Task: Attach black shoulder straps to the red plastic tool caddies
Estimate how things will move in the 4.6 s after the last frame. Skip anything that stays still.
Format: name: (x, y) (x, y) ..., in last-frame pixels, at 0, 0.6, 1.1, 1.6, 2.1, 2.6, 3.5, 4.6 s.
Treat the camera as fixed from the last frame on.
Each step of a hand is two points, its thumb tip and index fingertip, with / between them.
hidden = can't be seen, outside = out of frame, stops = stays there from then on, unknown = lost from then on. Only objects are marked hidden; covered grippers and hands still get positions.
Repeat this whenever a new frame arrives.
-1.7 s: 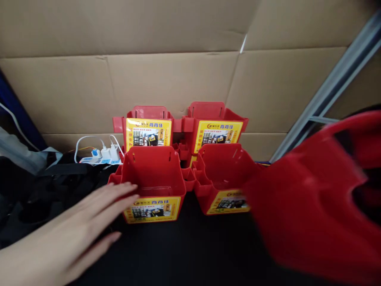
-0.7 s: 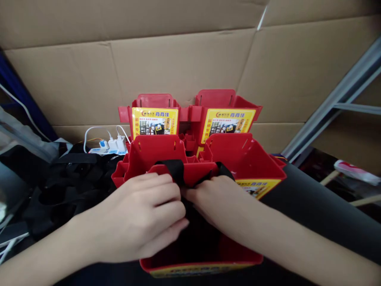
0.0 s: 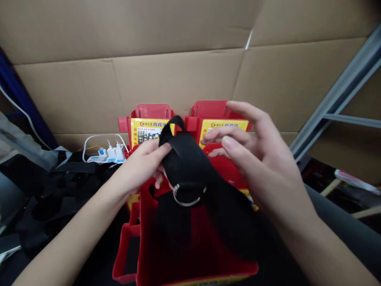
black shoulder strap with metal rings: (193, 175) (179, 176) (183, 185) (188, 190) (186, 192) (186, 192) (189, 190) (201, 182)
left hand: (176, 148)/(177, 161) (173, 167)/(178, 142) (180, 152)/(183, 150) (182, 157)/(184, 158) (171, 174)/(182, 174) (172, 175)/(186, 175) (176, 158)/(166, 161) (168, 167)/(184, 164)
right hand: (216, 145)/(214, 116) (193, 160)/(196, 175) (190, 173)/(188, 165) (186, 173)/(187, 160) (189, 174)/(186, 167) (190, 175)/(190, 175) (189, 167)/(193, 175) (219, 141)/(209, 152)

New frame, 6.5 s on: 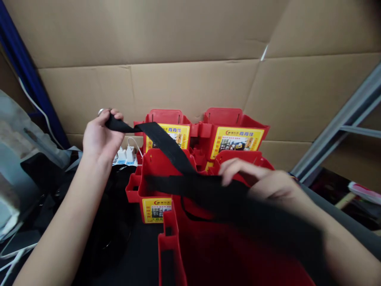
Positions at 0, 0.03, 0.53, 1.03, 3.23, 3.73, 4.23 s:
red plastic tool caddy: (229, 250) (229, 250) (229, 250) (229, 250) (211, 249) (210, 247) (211, 244)
black shoulder strap with metal rings: (193, 181) (187, 183) (206, 192) (242, 231) hidden (284, 214) (260, 218)
left hand: (111, 113)/(104, 111) (115, 112)/(108, 109) (182, 144)/(192, 142) (214, 283)/outside (182, 185)/(177, 194) (191, 191)/(190, 194) (187, 191)/(185, 194)
right hand: (241, 194)/(248, 206) (237, 198)/(242, 215) (243, 179)/(238, 179) (257, 175)/(268, 192) unknown

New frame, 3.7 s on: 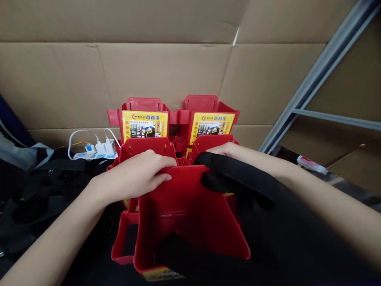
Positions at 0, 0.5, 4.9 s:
red plastic tool caddy: (186, 221) (186, 218) (252, 133)
black shoulder strap with metal rings: (244, 183) (227, 189) (212, 205)
left hand: (169, 175)/(168, 178) (165, 175)/(163, 179) (234, 242)/(213, 175)
right hand: (211, 168)/(212, 173) (232, 136)/(230, 132) (217, 197)/(198, 173)

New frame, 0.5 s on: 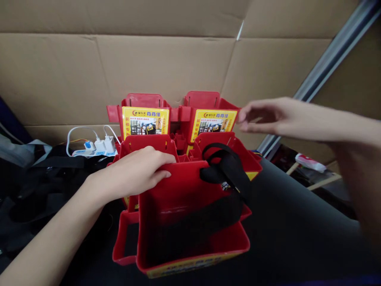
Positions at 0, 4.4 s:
red plastic tool caddy: (188, 216) (255, 130)
black shoulder strap with metal rings: (229, 187) (216, 203)
left hand: (166, 172)/(164, 176) (237, 240)/(216, 173)
right hand: (235, 132)/(233, 129) (219, 195)/(201, 170)

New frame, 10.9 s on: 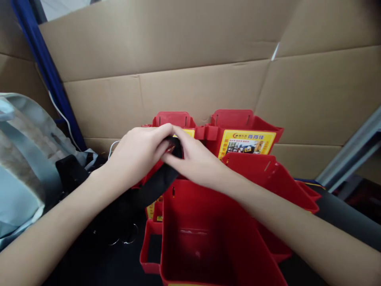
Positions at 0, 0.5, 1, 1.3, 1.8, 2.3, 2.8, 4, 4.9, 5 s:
black shoulder strap with metal rings: (152, 184) (187, 164) (221, 144) (239, 164) (181, 166) (236, 121) (251, 150) (244, 166) (248, 165) (247, 165)

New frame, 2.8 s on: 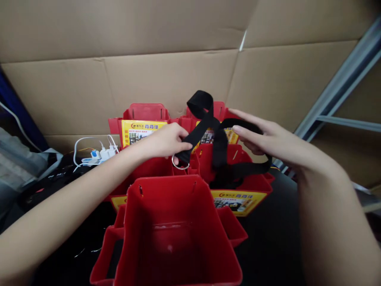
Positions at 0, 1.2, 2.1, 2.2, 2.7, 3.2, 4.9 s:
black shoulder strap with metal rings: (217, 139) (211, 155) (213, 155) (214, 154) (214, 160) (173, 194) (183, 214)
left hand: (192, 146)/(189, 154) (169, 186)/(169, 188) (177, 185)/(193, 176) (197, 186)/(202, 188) (199, 201)/(199, 211) (109, 251)/(121, 232) (183, 233)/(181, 210)
right hand: (230, 127)/(227, 115) (196, 183)/(192, 187) (199, 180)/(187, 179) (202, 180)/(185, 179) (204, 189)/(188, 176) (197, 185)/(179, 172) (187, 194)/(192, 200)

